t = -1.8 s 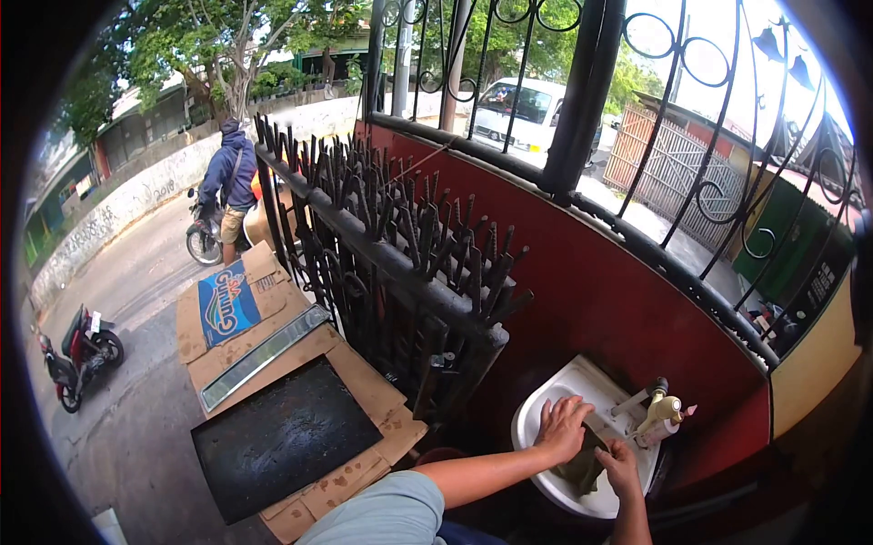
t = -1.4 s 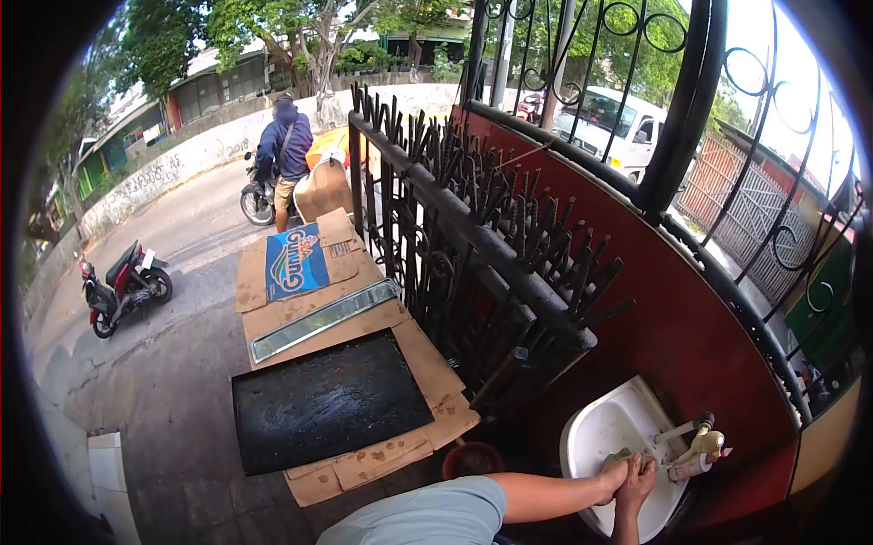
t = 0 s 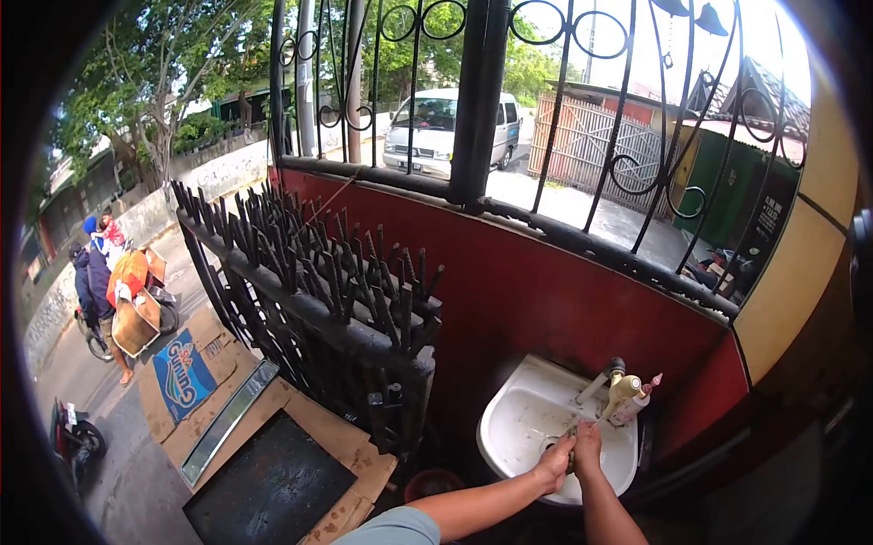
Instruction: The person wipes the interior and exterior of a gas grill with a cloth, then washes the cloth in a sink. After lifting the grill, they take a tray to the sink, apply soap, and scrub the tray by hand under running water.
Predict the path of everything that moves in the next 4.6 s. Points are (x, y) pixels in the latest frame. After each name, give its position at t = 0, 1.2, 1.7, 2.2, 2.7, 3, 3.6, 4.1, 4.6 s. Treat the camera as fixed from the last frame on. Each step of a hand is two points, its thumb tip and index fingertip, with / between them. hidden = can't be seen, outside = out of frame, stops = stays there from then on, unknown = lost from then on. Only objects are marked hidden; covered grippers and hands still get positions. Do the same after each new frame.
olive green cloth: (569, 439) (555, 438) (544, 426) (547, 432) (542, 440) (550, 444) (566, 427) (577, 427) (577, 450)
left hand: (572, 431)/(577, 427) (603, 447)/(559, 423) (570, 423)/(560, 419) (574, 420)/(576, 426) (650, 508)/(648, 505) (620, 468)/(614, 465) (567, 417)/(568, 427) (580, 430)/(584, 427) (575, 436)/(585, 435)
right hand: (582, 419)/(576, 429) (560, 421)/(569, 420) (524, 469)/(526, 447) (577, 429)/(580, 425) (544, 431)/(550, 431) (563, 426)/(568, 427) (563, 440)/(562, 445) (586, 429)/(580, 436) (591, 422)/(585, 429)

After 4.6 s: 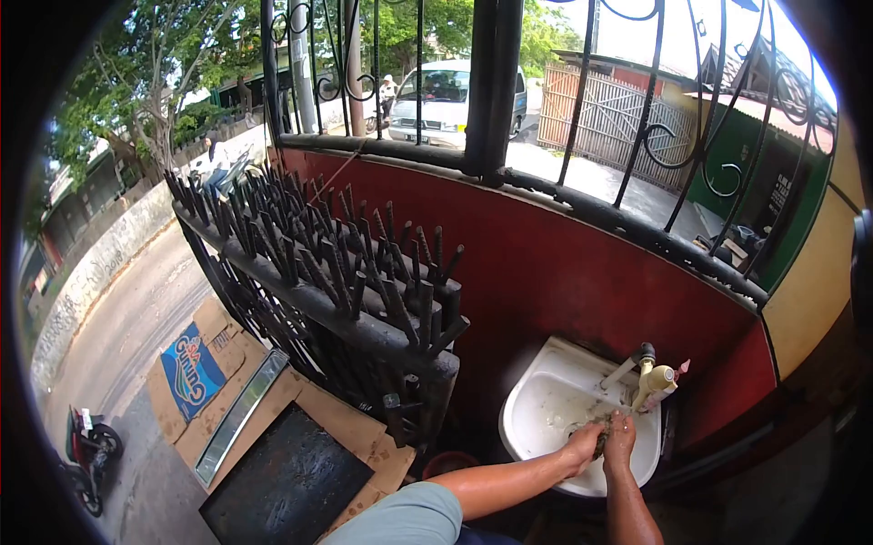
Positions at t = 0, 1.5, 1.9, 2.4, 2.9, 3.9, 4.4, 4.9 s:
olive green cloth: (602, 439) (592, 419) (591, 432) (589, 449) (596, 428) (618, 406) (614, 421) (581, 430)
left hand: (599, 423)/(610, 422) (603, 426)/(606, 420) (590, 417)/(594, 418) (602, 427)/(605, 426) (604, 412)/(612, 409) (622, 415)/(626, 410) (615, 414)/(621, 385) (590, 404)/(603, 424)
right hand: (617, 411)/(610, 417) (614, 415)/(610, 420) (599, 418)/(597, 424) (605, 417)/(607, 416) (604, 410)/(604, 411) (651, 379)/(671, 384) (600, 439)/(642, 400) (577, 457)/(570, 444)

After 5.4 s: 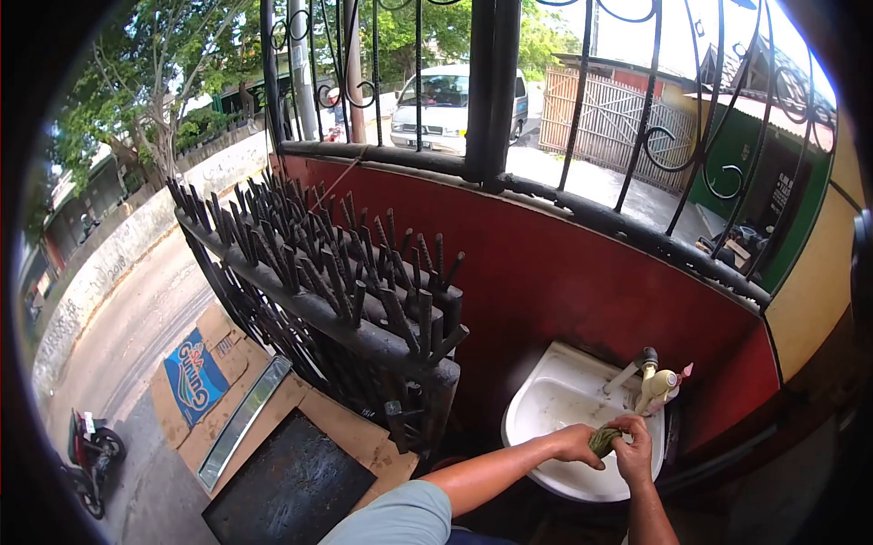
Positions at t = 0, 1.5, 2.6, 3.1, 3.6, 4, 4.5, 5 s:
olive green cloth: (604, 440) (591, 432) (585, 482) outside hidden outside outside (628, 534)
left hand: (601, 462)/(601, 446) (584, 448)/(585, 438) (608, 473)/(598, 447) outside unknown
right hand: (619, 439)/(616, 425) (589, 447)/(591, 443) outside outside outside outside outside outside

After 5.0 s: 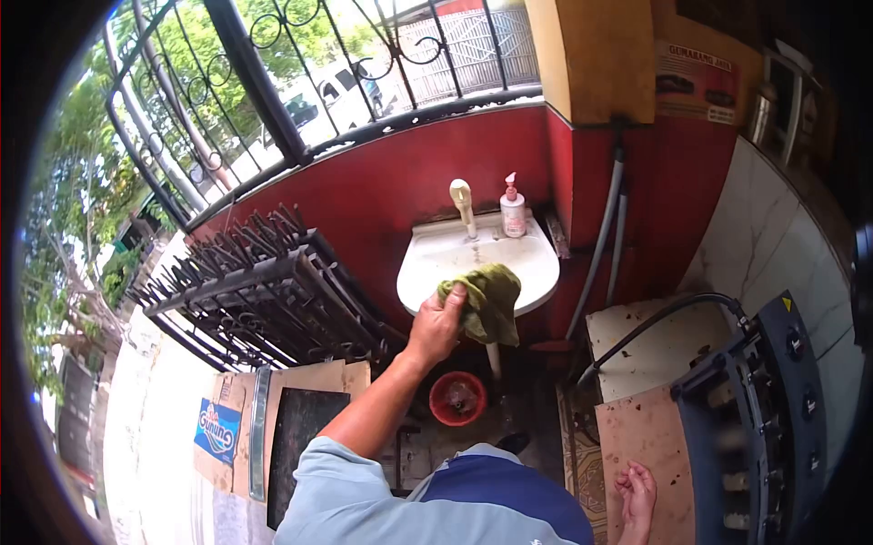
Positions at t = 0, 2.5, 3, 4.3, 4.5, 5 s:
gray four-burner gas grill: (757, 429) (757, 429) (761, 442) (726, 485) (716, 497) (691, 498)

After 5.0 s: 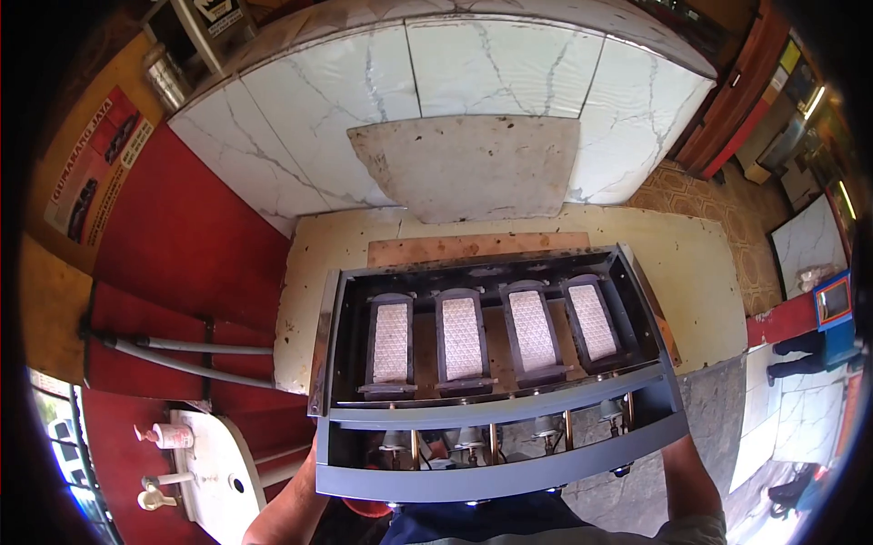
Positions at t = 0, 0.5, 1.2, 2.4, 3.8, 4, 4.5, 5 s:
gray four-burner gas grill: (494, 368) (486, 322) (376, 292) stops
black rectangular tray: hidden hidden hidden outside outside outside outside (259, 543)
left hand: (316, 399)/(365, 397) (339, 350)/(369, 350) (343, 382)/(336, 371) outside outside outside outside outside
right hand: (646, 360)/(629, 355) (627, 338)/(617, 334) (663, 323)/(664, 308) outside (288, 532)/(287, 524) (230, 468)/(236, 464) (198, 441)/(185, 417) (153, 449)/(137, 426)

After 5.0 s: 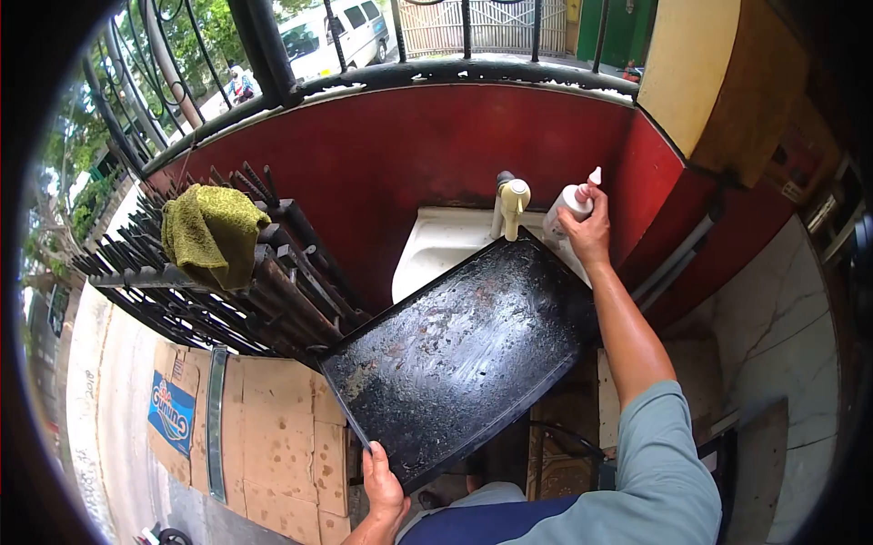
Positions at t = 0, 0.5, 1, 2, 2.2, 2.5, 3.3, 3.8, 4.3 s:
black rectangular tray: (461, 354) (442, 359) (446, 359) (423, 364) (410, 368) (405, 375) (425, 359) stops
pink and white soap pump bottle: (569, 211) (529, 328) (504, 374) (413, 428) (415, 428) (412, 425) (410, 428) (400, 432) (410, 428)
left hand: (372, 442)/(383, 427) (377, 433)/(393, 425) (391, 437)/(376, 421) (424, 462)/(399, 431) stops
right hand: (561, 208)/(586, 190) (540, 320)/(556, 237) (495, 348)/(515, 287) (412, 397)/(431, 348) (412, 394)/(427, 350) (411, 386)/(416, 347) (408, 393)/(418, 365) (388, 397)/(397, 363) (409, 396)/(414, 365)

